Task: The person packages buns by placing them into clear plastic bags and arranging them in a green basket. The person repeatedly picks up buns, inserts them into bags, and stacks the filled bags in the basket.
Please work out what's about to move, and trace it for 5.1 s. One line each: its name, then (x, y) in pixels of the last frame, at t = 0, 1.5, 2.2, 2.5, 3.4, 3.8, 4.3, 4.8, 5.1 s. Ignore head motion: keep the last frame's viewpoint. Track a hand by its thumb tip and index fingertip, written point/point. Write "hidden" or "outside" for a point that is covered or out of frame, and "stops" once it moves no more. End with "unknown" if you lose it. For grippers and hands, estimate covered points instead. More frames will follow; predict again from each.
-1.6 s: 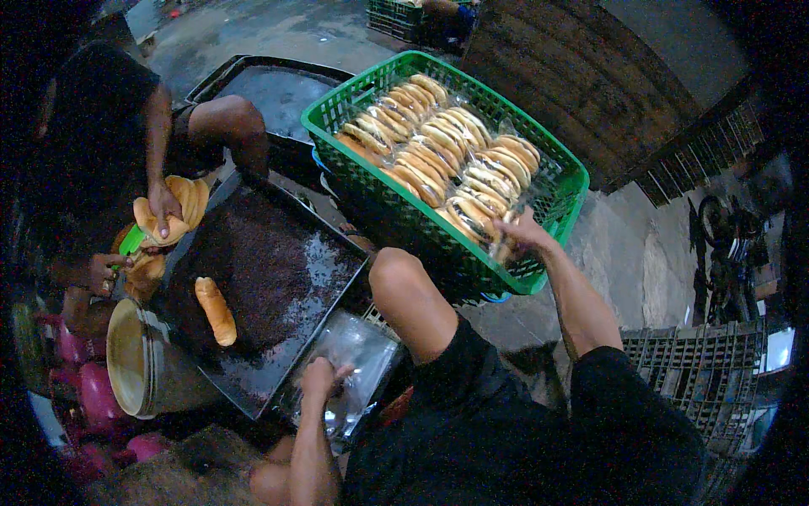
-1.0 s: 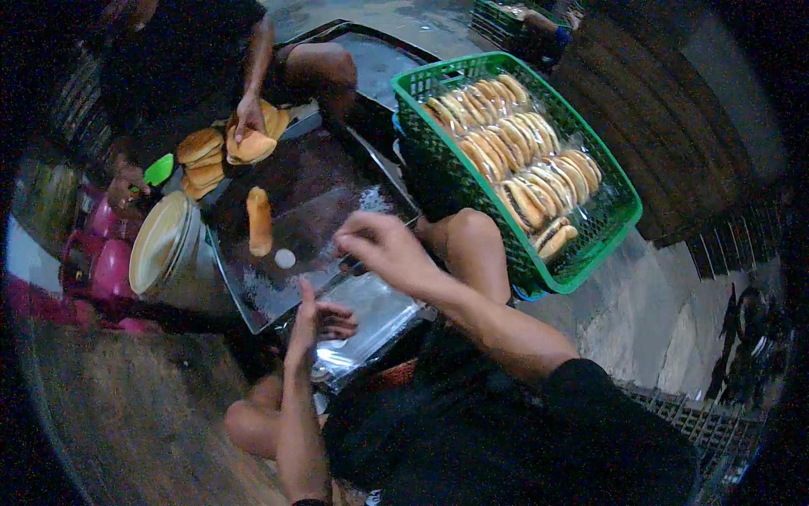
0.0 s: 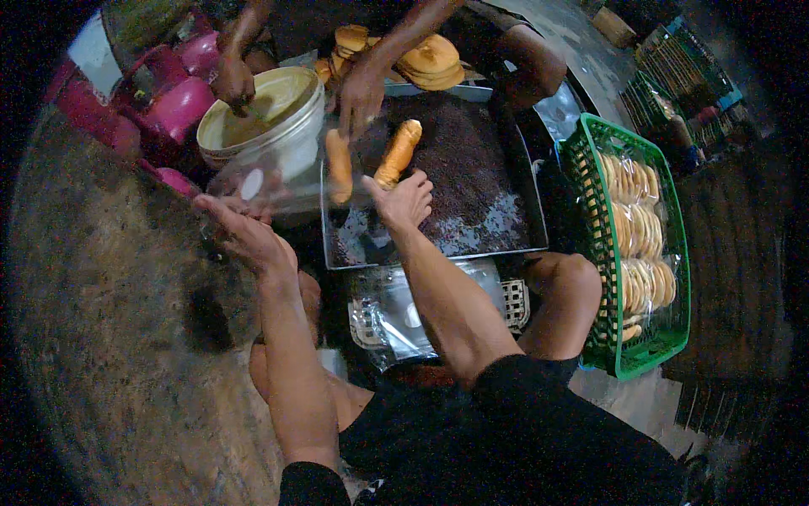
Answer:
golden filled bun: (398, 154) (684, 323) (643, 315) stops
golden filled bun: hidden hidden (474, 103) (474, 103) (390, 162) (445, 188) (441, 178) (657, 325) (649, 310)
clear plastic bag: (284, 180) (692, 321) (643, 315) stops
clear plastic bag: hidden (425, 298) (463, 216) (258, 196) (296, 175) (412, 181) (424, 183) (657, 325) (649, 310)
left hand: (199, 198)/(230, 181) (444, 319)/(411, 308) (390, 205)/(411, 214) (246, 202)/(256, 197) (213, 211)/(233, 197) (320, 173)/(322, 156) (380, 181)/(377, 170) (443, 263)/(423, 274) (438, 292)/(407, 299)
right hand: (374, 181)/(422, 171) (682, 316)/(704, 306) (516, 241)/(508, 248) (473, 198)/(458, 203) (402, 176)/(414, 168) (496, 172)/(498, 155) (448, 226)/(472, 182) (667, 302)/(677, 312) (666, 295)/(660, 307)

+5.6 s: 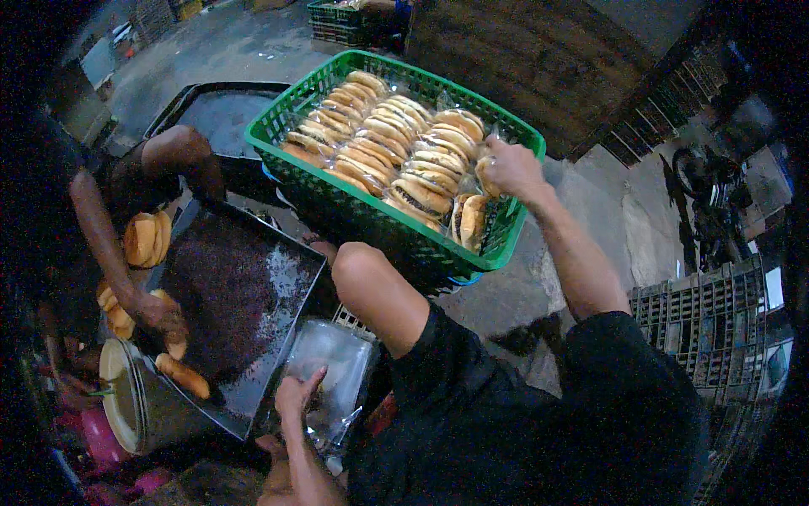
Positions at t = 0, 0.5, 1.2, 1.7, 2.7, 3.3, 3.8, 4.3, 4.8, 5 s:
golden filled bun: (172, 329) (172, 329) (172, 329) (217, 338) (489, 130) (469, 220) stops
white plastic basket: hidden hidden hidden hidden hidden hidden hidden (731, 308) (753, 250) (731, 199)
clear plastic bag: (326, 377) (314, 400) (169, 449) (172, 415) (490, 124) (470, 220) stops
left hand: (325, 373)/(303, 389) (289, 383)/(290, 395) (155, 485)/(166, 480) (163, 485)/(163, 465) (173, 377)/(178, 352) (205, 351)/(209, 344) (245, 335)/(243, 332) (304, 367)/(297, 384) (319, 377)/(305, 387) (314, 378)/(299, 389)
right hand: (488, 166)/(490, 140) (285, 326)/(279, 267) (192, 381)/(196, 362) (223, 305)/(220, 279) (450, 176)/(464, 163) (462, 183)/(457, 177) (455, 194)/(445, 189) (700, 207)/(716, 204) (730, 292)/(733, 300) (742, 233)/(744, 242)

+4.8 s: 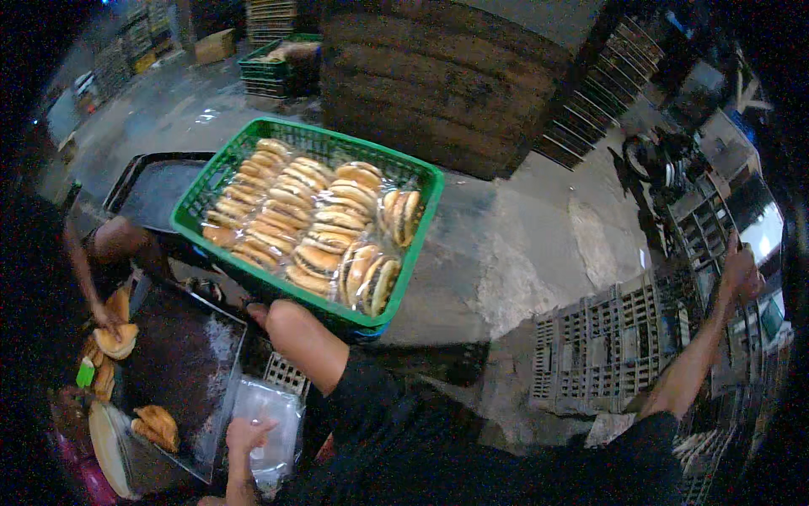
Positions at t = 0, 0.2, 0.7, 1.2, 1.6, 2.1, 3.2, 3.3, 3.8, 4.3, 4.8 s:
golden filled bun: hidden hidden (148, 405) (148, 405) (148, 405) (148, 405) (148, 405) (148, 405) (190, 418) (153, 416) (122, 393)
white plastic basket: (708, 228) (667, 182) (292, 175) (273, 243) (253, 240) (192, 308) (276, 197) (283, 204) stops
clear plastic bag: (268, 428) (267, 428) (255, 433) (237, 439) (220, 453) (182, 456) (135, 489) (138, 499) (141, 485) (143, 434) (112, 415)
left hand: (270, 424)/(261, 434) (265, 426)/(255, 436) (244, 422)/(241, 439) (228, 415)/(222, 434) (222, 425)/(224, 437) (200, 429)/(203, 440) outside/(135, 493) outside/(139, 502) outside/(144, 500) (148, 456)/(140, 430) (164, 430)/(161, 412)
right hand: (689, 277)/(696, 284) (690, 213)/(696, 222) (430, 146)/(429, 147) (402, 243)/(405, 212) (358, 288)/(353, 259) (195, 427)/(192, 418) (230, 276)/(220, 251) (194, 362)/(175, 339) (187, 391)/(191, 382) (156, 380)/(161, 386) (139, 379)/(113, 364)

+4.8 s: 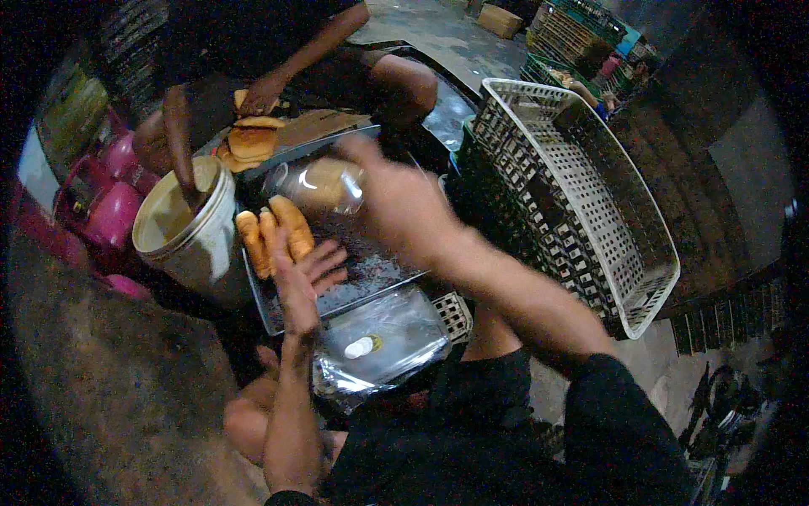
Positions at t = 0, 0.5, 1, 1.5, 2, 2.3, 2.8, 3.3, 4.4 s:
golden filled bun: (329, 183) hidden hidden hidden hidden hidden hidden hidden (507, 123)
golden filled bun: hidden (304, 105) (304, 105) (304, 105) (304, 105) (304, 105) (347, 221) (344, 248) hidden
clear plastic bag: (316, 186) hidden hidden hidden hidden hidden hidden hidden (507, 123)
clear plastic bag: hidden (378, 340) (377, 333) (384, 256) (365, 240) (344, 276) (252, 247) (333, 242) hidden
left hand: (307, 258)/(307, 238) (390, 358)/(370, 358) (391, 314)/(385, 324) (351, 293)/(354, 276) (317, 264)/(327, 264) (265, 261)/(276, 267) (185, 282)/(213, 287) (262, 266)/(278, 240) (404, 338)/(389, 354)
right hand: (368, 195)/(358, 154) (487, 102)/(491, 93) (391, 303)/(396, 290) (413, 258)/(408, 253) (418, 264)/(417, 259) (389, 268)/(389, 271) (367, 227)/(375, 208) (383, 233)/(384, 207) (425, 231)/(433, 198)

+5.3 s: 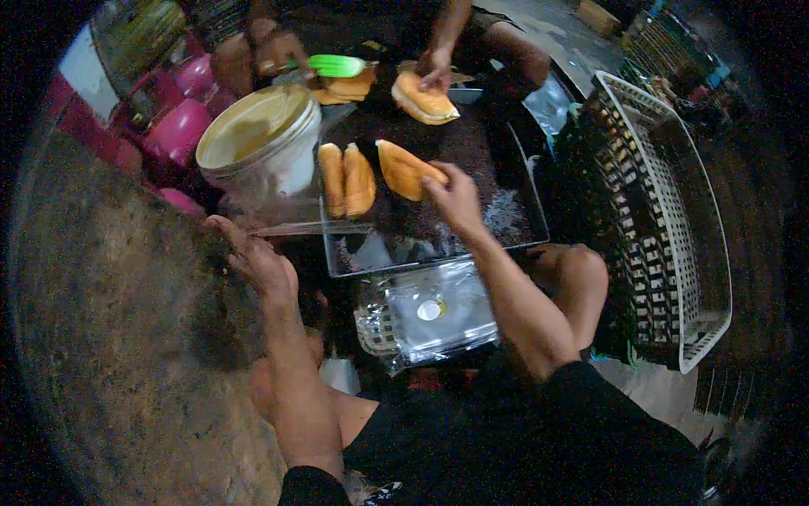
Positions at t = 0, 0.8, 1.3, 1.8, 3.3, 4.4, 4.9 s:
golden filled bun: (407, 171) (413, 165) (649, 150) (643, 141) stops
golden filled bun: (423, 99) (423, 99) (423, 99) (423, 99) (483, 182) (513, 199) (377, 210)
clear plastic bag: (297, 202) (400, 168) (648, 150) (643, 141) stops
clear plastic bag: (436, 307) (436, 307) (439, 307) (482, 191) (409, 207) (409, 200) (381, 210)
left hand: (211, 221)/(236, 205) (362, 181)/(369, 168) (464, 331)/(441, 321) (429, 237)/(454, 270) (296, 211)/(290, 165) (304, 193)/(330, 174) (336, 224)/(354, 209)
right hand: (428, 181)/(436, 168) (449, 205)/(454, 155) (644, 129)/(657, 121) (508, 223)/(497, 216) (552, 179)/(528, 162) (576, 197)/(571, 152) (423, 245)/(439, 191)

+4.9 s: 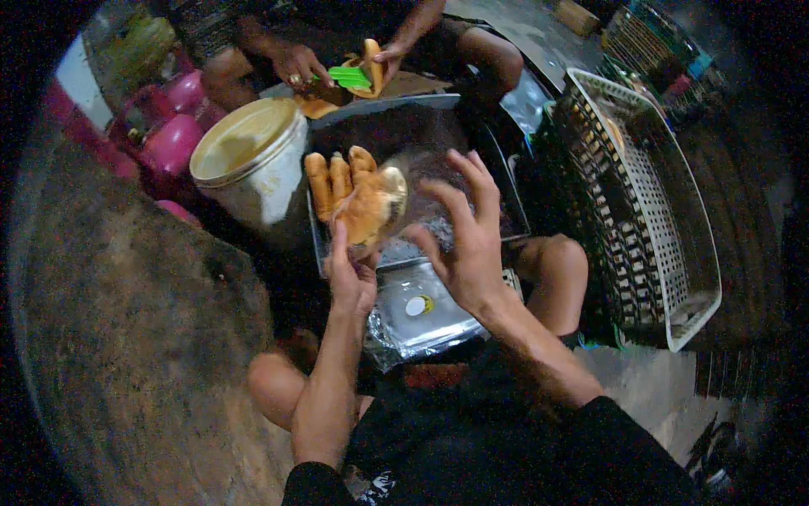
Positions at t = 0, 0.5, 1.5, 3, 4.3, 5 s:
golden filled bun: (369, 209) (636, 98) (624, 132) stops
golden filled bun: (370, 68) (370, 68) (370, 68) (370, 68) (357, 192) (645, 105)
clear plastic bag: (373, 209) (637, 94) (624, 132) stops
clear plastic bag: hidden (424, 302) (450, 204) (378, 194) (351, 200) (649, 102)
clear plastic bag: hidden hidden hidden hidden (445, 308) (427, 299)
left hand: (332, 221)/(349, 209) (444, 317)/(416, 314) (395, 243)/(384, 266) (316, 189)/(324, 202) (330, 229)/(352, 205) (456, 283)/(432, 301)
right hand: (409, 235)/(419, 185) (632, 97)/(640, 82) (500, 206)/(497, 215) (436, 187)/(433, 195) (404, 236)/(410, 215) (650, 119)/(662, 96)

